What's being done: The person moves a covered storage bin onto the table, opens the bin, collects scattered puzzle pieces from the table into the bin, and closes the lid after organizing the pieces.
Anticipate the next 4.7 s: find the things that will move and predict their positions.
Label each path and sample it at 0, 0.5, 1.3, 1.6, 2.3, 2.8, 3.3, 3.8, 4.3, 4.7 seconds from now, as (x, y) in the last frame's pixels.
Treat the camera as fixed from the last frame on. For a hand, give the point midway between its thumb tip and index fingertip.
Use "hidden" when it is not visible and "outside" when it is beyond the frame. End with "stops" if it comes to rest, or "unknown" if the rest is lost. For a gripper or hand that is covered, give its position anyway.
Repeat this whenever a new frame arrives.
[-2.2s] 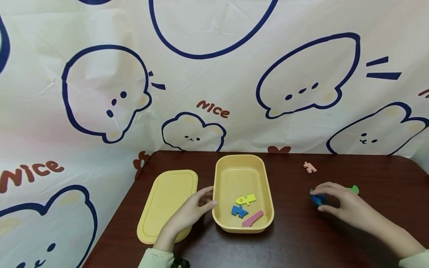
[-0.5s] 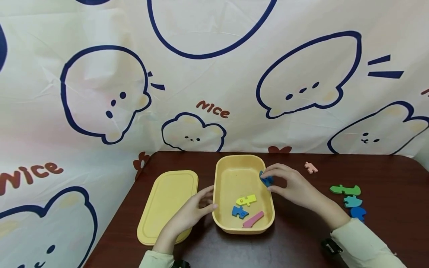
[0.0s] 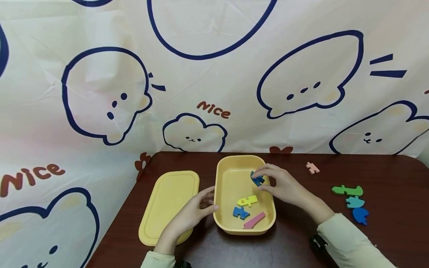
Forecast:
small dark blue notched puzzle piece: (257, 179) (251, 180) (250, 182) (249, 182) (248, 185) stops
right hand: (251, 184) (244, 186) (242, 187) (242, 187) (244, 185) (250, 185) (261, 188) (274, 194) (293, 196) (305, 197)

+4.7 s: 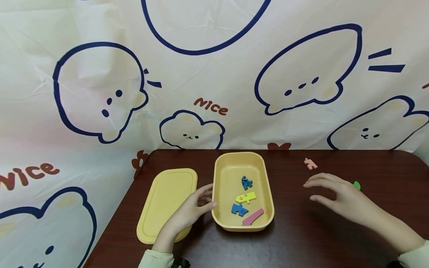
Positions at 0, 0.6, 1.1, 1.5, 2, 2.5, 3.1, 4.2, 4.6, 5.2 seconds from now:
rounded blue puzzle piece: (358, 210) (358, 210) (358, 210) (358, 210) (358, 210) (357, 210) (357, 211) (353, 209) (349, 206) (335, 204)
right hand: (304, 194) (320, 201) (334, 204) (341, 208) (347, 210) (350, 211) (349, 211) (342, 212) (337, 209) (325, 205)

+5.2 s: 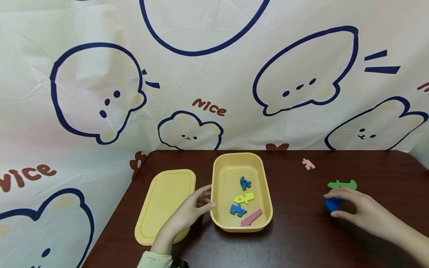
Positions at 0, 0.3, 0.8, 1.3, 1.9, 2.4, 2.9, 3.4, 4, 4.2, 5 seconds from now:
rounded blue puzzle piece: (332, 204) (325, 201) (310, 195) (297, 192) (284, 191) (275, 192) (268, 193) (257, 195) (252, 200) (251, 202) (251, 206)
right hand: (323, 205) (316, 202) (302, 197) (289, 193) (277, 193) (269, 194) (260, 195) (250, 198) (244, 204) (244, 205) (243, 209)

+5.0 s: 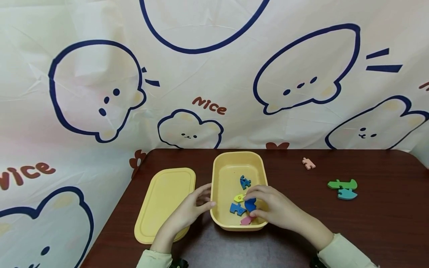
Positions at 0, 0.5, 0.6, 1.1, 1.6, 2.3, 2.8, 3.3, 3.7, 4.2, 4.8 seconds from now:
right hand: (243, 208) (244, 205) (244, 204) (252, 198) (262, 194) (280, 190) (292, 188) (304, 187) (313, 188) (321, 187) (332, 189)

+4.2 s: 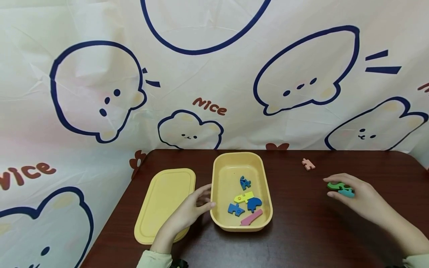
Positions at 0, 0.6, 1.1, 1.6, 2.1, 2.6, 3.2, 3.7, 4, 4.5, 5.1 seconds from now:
teal puzzle piece: (347, 193) (347, 193) (347, 193) (347, 193) (346, 194) (346, 195) (345, 195) (345, 196) (345, 196) (344, 192) (334, 188)
right hand: (321, 187) (332, 190) (336, 191) (342, 192) (340, 192) (337, 193) (333, 194) (332, 197) (332, 197) (331, 192) (323, 188)

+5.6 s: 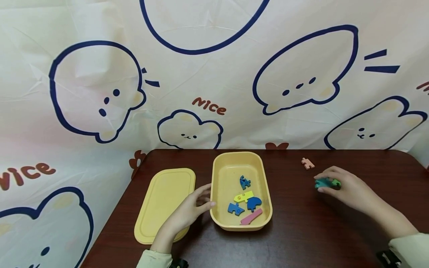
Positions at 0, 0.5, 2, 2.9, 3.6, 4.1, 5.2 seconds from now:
teal puzzle piece: (323, 184) (311, 180) (280, 174) (266, 171) (259, 171) (255, 170) (251, 169)
right hand: (312, 184) (300, 181) (270, 174) (257, 172) (250, 172) (246, 171) (242, 171)

